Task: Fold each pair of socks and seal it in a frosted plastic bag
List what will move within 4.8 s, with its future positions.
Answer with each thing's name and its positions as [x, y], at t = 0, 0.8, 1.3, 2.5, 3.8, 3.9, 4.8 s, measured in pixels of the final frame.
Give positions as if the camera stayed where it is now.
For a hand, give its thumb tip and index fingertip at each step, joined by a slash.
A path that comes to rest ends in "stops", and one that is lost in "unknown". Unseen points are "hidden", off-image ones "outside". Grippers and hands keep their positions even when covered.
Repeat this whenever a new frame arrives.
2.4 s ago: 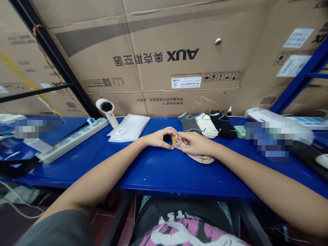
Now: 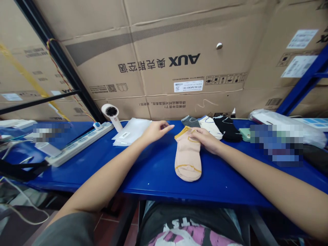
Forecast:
pale pink socks with yellow trim: [188, 154] [188, 154] [188, 157] [188, 153] [194, 163] stops
frosted plastic bag: [132, 131] [137, 131] [144, 132] [170, 135] [176, 133] [177, 133] [177, 144]
left hand: [174, 126]/[169, 130] [145, 129]/[143, 130] [153, 126]/[153, 129] [179, 132]/[176, 137] [195, 145]/[190, 148] [196, 146]/[191, 148] [184, 137]/[182, 140]
right hand: [187, 135]/[188, 135] [187, 132]/[184, 134] [187, 130]/[185, 136] [184, 138]/[184, 135] [186, 134]/[185, 131] [187, 134]/[186, 132] [185, 147]/[185, 141]

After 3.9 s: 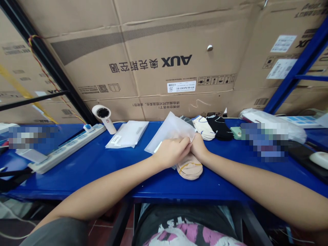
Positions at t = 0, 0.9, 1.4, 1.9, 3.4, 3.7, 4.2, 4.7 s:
pale pink socks with yellow trim: [189, 163] [188, 161] [181, 154] [183, 156] [182, 143] [178, 137] [173, 142] [180, 140]
frosted plastic bag: [170, 134] [170, 145] [164, 139] [170, 139] [173, 137] [168, 137] [167, 146] [174, 142]
left hand: [190, 146]/[185, 148] [178, 137]/[176, 141] [173, 142]/[170, 147] [176, 138]/[173, 144] [175, 145]/[167, 150] [184, 151]/[179, 157] [168, 130]/[164, 138] [176, 129]/[172, 127]
right hand: [181, 134]/[180, 132] [179, 147]/[179, 141] [179, 144]/[180, 141] [178, 151]/[174, 143] [178, 139]/[178, 137] [177, 146]/[173, 134] [174, 151]/[174, 133] [177, 145]/[174, 135]

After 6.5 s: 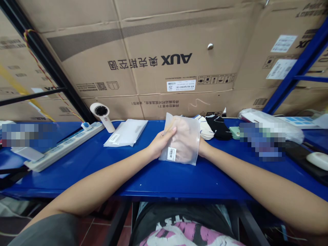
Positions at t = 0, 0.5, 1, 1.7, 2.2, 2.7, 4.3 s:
pale pink socks with yellow trim: [182, 138] [184, 138] [182, 136] [174, 148] [172, 150] [169, 144] [185, 137]
frosted plastic bag: [181, 139] [184, 140] [180, 137] [171, 153] [170, 154] [166, 146] [183, 139]
left hand: [177, 128]/[180, 133] [179, 129]/[183, 132] [176, 126]/[180, 129] [175, 139]/[176, 144] [176, 142]/[177, 146] [170, 134]/[171, 138] [179, 133]/[179, 131]

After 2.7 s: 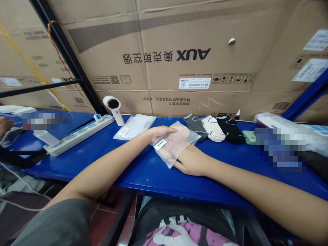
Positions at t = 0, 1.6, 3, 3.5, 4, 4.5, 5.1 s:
pale pink socks with yellow trim: [177, 141] [195, 137] [197, 139] [194, 140] [198, 141] [195, 141] [193, 135]
frosted plastic bag: [175, 143] [192, 138] [195, 140] [192, 142] [196, 143] [193, 143] [190, 135]
left hand: [179, 132]/[180, 136] [190, 131]/[189, 129] [193, 141]/[193, 127] [185, 126]/[187, 127] [188, 126]/[187, 126] [181, 120]/[183, 127] [191, 134]/[190, 129]
right hand: [170, 160]/[160, 148] [195, 124]/[195, 125] [193, 123]/[192, 114] [193, 130]/[193, 130] [194, 125]/[194, 127] [190, 128]/[191, 131] [197, 123]/[195, 119]

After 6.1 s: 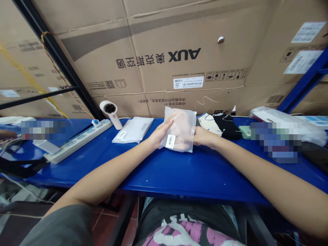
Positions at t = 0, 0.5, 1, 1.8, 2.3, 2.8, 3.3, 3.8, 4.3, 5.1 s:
pale pink socks with yellow trim: [180, 129] [185, 134] [184, 135] [175, 130] [173, 125] [173, 130] [174, 128] [175, 127] [172, 132] [176, 134]
frosted plastic bag: [178, 130] [183, 134] [182, 137] [172, 133] [173, 128] [173, 134] [173, 132] [175, 131] [171, 136] [175, 137]
left hand: [174, 120]/[177, 120] [180, 124]/[184, 127] [178, 126]/[177, 127] [169, 121]/[169, 125] [170, 127]/[166, 114] [177, 138]/[174, 123] [177, 139]/[173, 126] [175, 143]/[176, 125] [163, 122]/[174, 127] [171, 137]/[176, 128]
right hand: [182, 142]/[182, 138] [177, 139]/[173, 131] unknown

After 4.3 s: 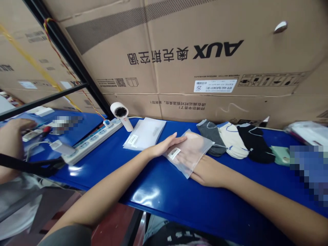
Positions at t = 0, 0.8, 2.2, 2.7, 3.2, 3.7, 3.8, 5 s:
frosted plastic bag: [188, 152] [191, 154] [181, 155] stops
left hand: [179, 135]/[190, 138] [188, 154]/[192, 141] [192, 158]/[191, 140] [192, 156]/[188, 138] [192, 156]/[187, 138] [192, 157]/[188, 138] [192, 156]/[189, 138] [191, 160]/[191, 140]
right hand: [186, 171]/[173, 158] [186, 172]/[173, 160] [186, 162]/[182, 139] unknown

